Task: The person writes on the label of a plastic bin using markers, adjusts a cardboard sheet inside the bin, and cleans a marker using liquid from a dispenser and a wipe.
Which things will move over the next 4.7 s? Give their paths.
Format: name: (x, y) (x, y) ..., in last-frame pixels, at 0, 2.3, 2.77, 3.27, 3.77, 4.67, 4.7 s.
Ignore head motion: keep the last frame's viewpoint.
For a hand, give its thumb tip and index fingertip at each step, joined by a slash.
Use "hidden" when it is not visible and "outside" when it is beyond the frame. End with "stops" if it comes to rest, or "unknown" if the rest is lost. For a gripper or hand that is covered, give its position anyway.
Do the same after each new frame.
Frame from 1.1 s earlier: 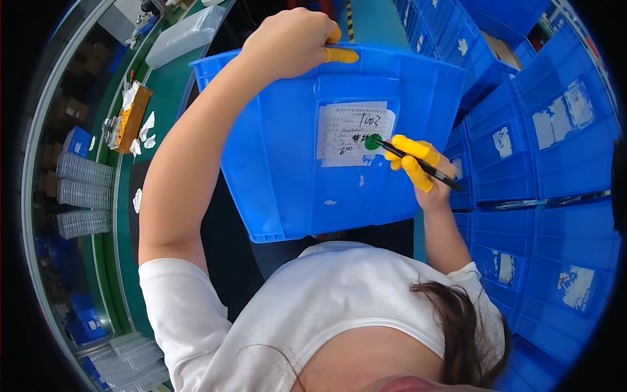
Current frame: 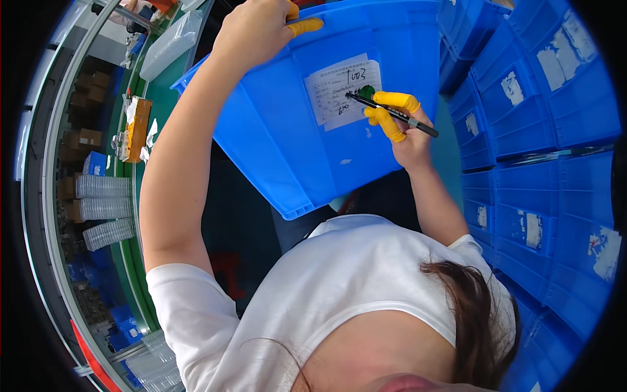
blue plastic bin with green-dot label: (318, 103) (312, 107) (310, 87) (289, 70) (275, 73) stops
black marker: (392, 114) (389, 15) outside (334, 84) (260, 75) (233, 132) (225, 132)
left hand: (295, 23)/(284, 11) (327, 50)/(303, 48) (298, 17)/(280, 19) (316, 124)/(302, 118) (284, 115)/(268, 99) (243, 151)/(229, 133) (238, 152)/(226, 136)
right hand: (378, 113)/(379, 99) (374, 5)/outside outside (337, 81)/(343, 71) (281, 48)/(273, 67) (211, 148)/(213, 131) (207, 150)/(206, 125)

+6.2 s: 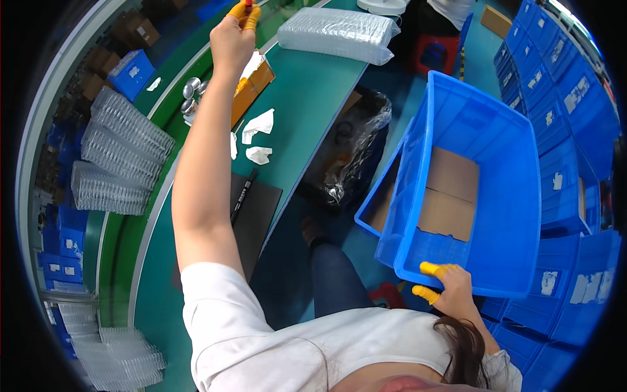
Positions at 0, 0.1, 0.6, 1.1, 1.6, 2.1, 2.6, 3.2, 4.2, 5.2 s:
blue plastic bin with green-dot label: (462, 186) (466, 201) (466, 201) (466, 201) (466, 201) (468, 202) (459, 241) (456, 244) stops
red marker: (248, 10) (297, 29) (491, 270) (483, 317) (518, 319) (508, 308) (515, 318) (499, 297) stops
left hand: (249, 15)/(244, 11) (307, 17)/(307, 8) (481, 294)/(486, 266) (464, 327)/(468, 319) (459, 295)/(466, 290) (451, 266)/(456, 256) (533, 247)/(529, 224) (544, 241)/(536, 219) (544, 241)/(537, 219) (544, 244)/(536, 225)
right hand: (418, 289)/(428, 267) (431, 276)/(442, 253) (493, 285)/(483, 281) (489, 325)/(483, 323) (527, 325)/(525, 315) (516, 313)/(517, 303) (515, 329)/(523, 318) (501, 299)/(511, 297) (497, 299)/(508, 297) (497, 299)/(507, 294)

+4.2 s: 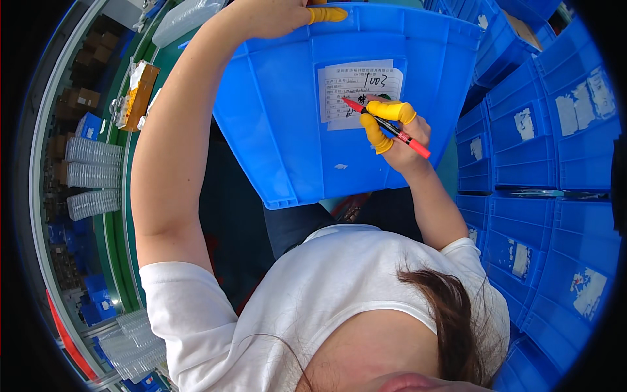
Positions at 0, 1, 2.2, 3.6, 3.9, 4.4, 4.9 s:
blue plastic bin with green-dot label: (340, 104) (341, 105) (334, 99) (328, 107) (329, 104) (325, 104) (333, 103)
red marker: (386, 126) (390, 125) outside outside outside outside (391, 132)
left hand: (335, 17)/(315, 11) (337, 18)/(314, 15) (329, 33)/(307, 13) outside outside/(320, 1) outside (315, 14)/(315, 19)
right hand: (361, 118)/(375, 108) (364, 120)/(378, 109) outside outside outside outside (361, 127)/(370, 113)

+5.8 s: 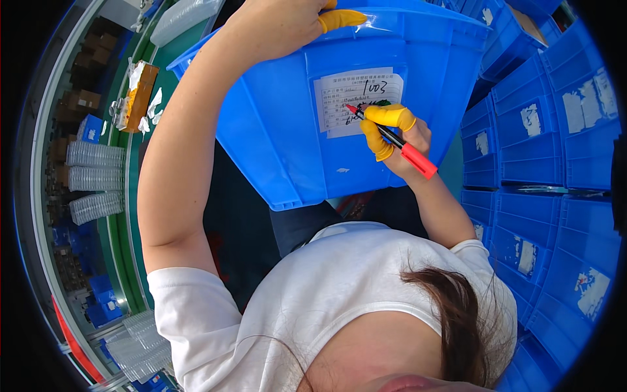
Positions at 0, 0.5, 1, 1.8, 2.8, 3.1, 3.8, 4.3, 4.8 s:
blue plastic bin with green-dot label: (338, 104) (339, 104) (337, 96) (332, 96) (300, 98) (313, 101) (313, 102) (325, 105) (331, 110)
black marker: (153, 150) (153, 150) (153, 150) (153, 150) (153, 150) (153, 150) (153, 150) (117, 97) outside
red marker: (391, 138) (390, 143) (439, 93) outside outside outside (158, 197) hidden hidden
left hand: (346, 20)/(315, 16) (347, 21)/(319, 17) (335, 1)/outside outside outside (184, 27)/(192, 24) (160, 158)/(153, 155) (130, 118)/(123, 112) (285, 15)/(270, 8)
right hand: (363, 122)/(374, 113) (362, 127)/(373, 121) (420, 84)/(429, 61) outside (333, 14)/outside (357, 35)/(394, 23) (367, 24)/(386, 11) (358, 34)/(383, 10) (332, 5)/outside

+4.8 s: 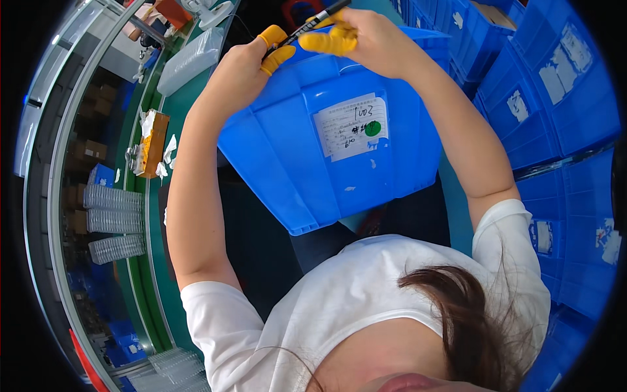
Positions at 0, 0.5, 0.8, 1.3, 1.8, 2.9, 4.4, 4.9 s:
black marker: (309, 25) (309, 3) (419, 76) (385, 148) (380, 149) (379, 151) (392, 140) (394, 143)
left hand: (282, 58)/(268, 53) (289, 58)/(266, 65) (303, 70)/(284, 64) (299, 68)/(273, 66) (304, 66)/(281, 54) (304, 65)/(280, 55) (305, 65)/(280, 56) (309, 64)/(284, 55)
right hand: (318, 44)/(331, 27) outside (429, 70)/(401, 58) (361, 147)/(371, 133) (359, 144)/(367, 132) (357, 144)/(364, 135) (373, 133)/(383, 124) (373, 135)/(384, 128)

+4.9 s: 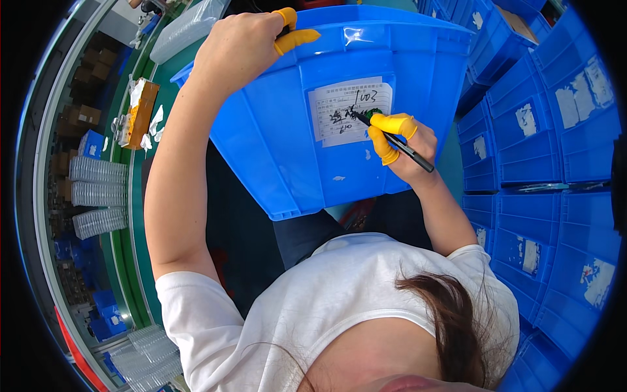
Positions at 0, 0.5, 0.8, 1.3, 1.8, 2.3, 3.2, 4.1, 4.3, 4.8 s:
right hand: (370, 130)/(383, 123) (373, 128)/(387, 121) (376, 127)/(388, 120) (376, 128)/(388, 122) (380, 132)/(392, 125) (375, 135)/(385, 128) (372, 144)/(384, 136) (375, 140)/(386, 134) (376, 141)/(388, 135) (385, 136)/(396, 128)

